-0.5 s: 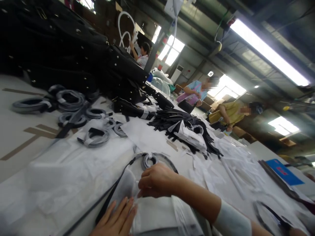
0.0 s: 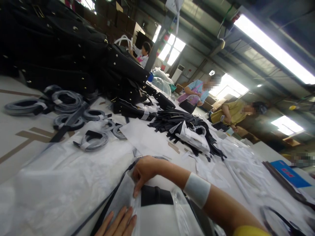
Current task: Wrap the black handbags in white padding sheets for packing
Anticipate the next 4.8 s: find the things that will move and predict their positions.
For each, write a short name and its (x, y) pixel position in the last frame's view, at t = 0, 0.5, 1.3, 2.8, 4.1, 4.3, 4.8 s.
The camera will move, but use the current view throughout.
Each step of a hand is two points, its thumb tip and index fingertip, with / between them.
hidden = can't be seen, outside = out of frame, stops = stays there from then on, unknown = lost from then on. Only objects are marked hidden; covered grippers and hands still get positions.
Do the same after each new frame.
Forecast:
black handbag wrapped in white padding: (153, 215) (155, 223) outside (165, 227) (153, 214) (152, 209) outside
right hand: (135, 197)/(140, 183) (137, 185)/(136, 184) outside/(185, 234) outside (171, 174)/(170, 166) (163, 165)/(164, 160) (209, 149)/(201, 144)

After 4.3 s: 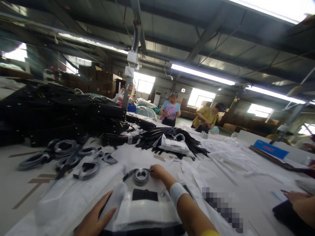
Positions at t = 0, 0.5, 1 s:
black handbag wrapped in white padding: (144, 210) (141, 209) (137, 202)
left hand: (110, 205)/(112, 192) (102, 209)/(94, 189) (96, 193)/(96, 178)
right hand: (148, 172)/(149, 169) (158, 143)/(154, 142) (165, 150)/(160, 147)

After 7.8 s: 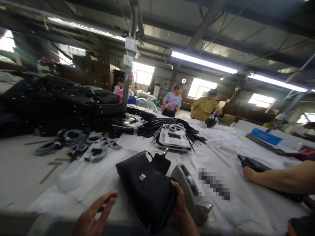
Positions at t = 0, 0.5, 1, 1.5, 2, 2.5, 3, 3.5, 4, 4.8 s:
black handbag with gold clasp: (147, 187) (144, 196) (146, 199) (146, 200) (145, 197) (143, 190) stops
left hand: (113, 201)/(117, 193) (115, 191)/(116, 181) (156, 184)/(154, 191) (157, 192)/(155, 191) (114, 188)/(113, 186) outside (110, 188)/(111, 185) (112, 186)/(114, 187) (111, 193)/(110, 195) (113, 199)/(108, 195)
right hand: (171, 180)/(163, 182) (171, 186)/(175, 172) (150, 224)/(166, 193) (152, 226)/(164, 195) (153, 211)/(157, 192) (140, 194)/(141, 177) (122, 193)/(123, 175) stops

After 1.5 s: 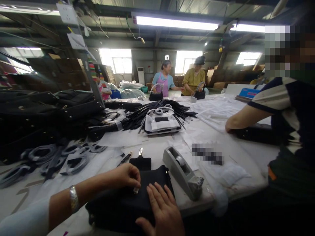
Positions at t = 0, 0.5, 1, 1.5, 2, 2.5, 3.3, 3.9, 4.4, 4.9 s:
black handbag with gold clasp: (130, 199) (130, 195) (126, 189) (125, 189) (127, 187) (127, 186) (128, 187) (129, 186) (127, 187) (126, 189)
left hand: (140, 187)/(138, 187) (76, 206)/(82, 201) outside (84, 201)/(88, 196) (87, 198)/(92, 197) (86, 207)/(89, 207) (94, 208)/(91, 206) (91, 210)/(94, 211) outside outside
right hand: (140, 222)/(147, 188) (138, 208)/(141, 187) (121, 196)/(119, 178) (100, 202)/(100, 181) stops

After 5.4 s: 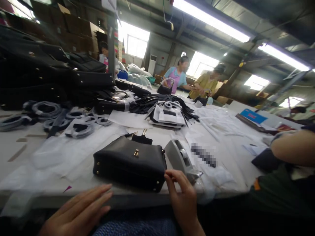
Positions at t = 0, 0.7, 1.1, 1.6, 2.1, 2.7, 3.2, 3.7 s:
left hand: (112, 205)/(120, 189) (150, 167)/(154, 160) (150, 168)/(153, 160) (150, 167)/(152, 158) (150, 168)/(152, 158) (148, 168)/(151, 157) (148, 180)/(153, 166) unknown
right hand: (166, 175)/(164, 172) (167, 175)/(162, 172) (166, 175)/(162, 174) (166, 188)/(163, 185) (163, 180)/(159, 179) outside/(186, 222) (184, 200)/(181, 188) (163, 167)/(166, 159)

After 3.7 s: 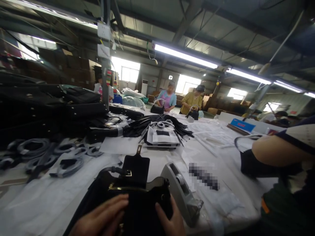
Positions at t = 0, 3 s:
right hand: (158, 202)/(162, 189) (139, 125)/(140, 123)

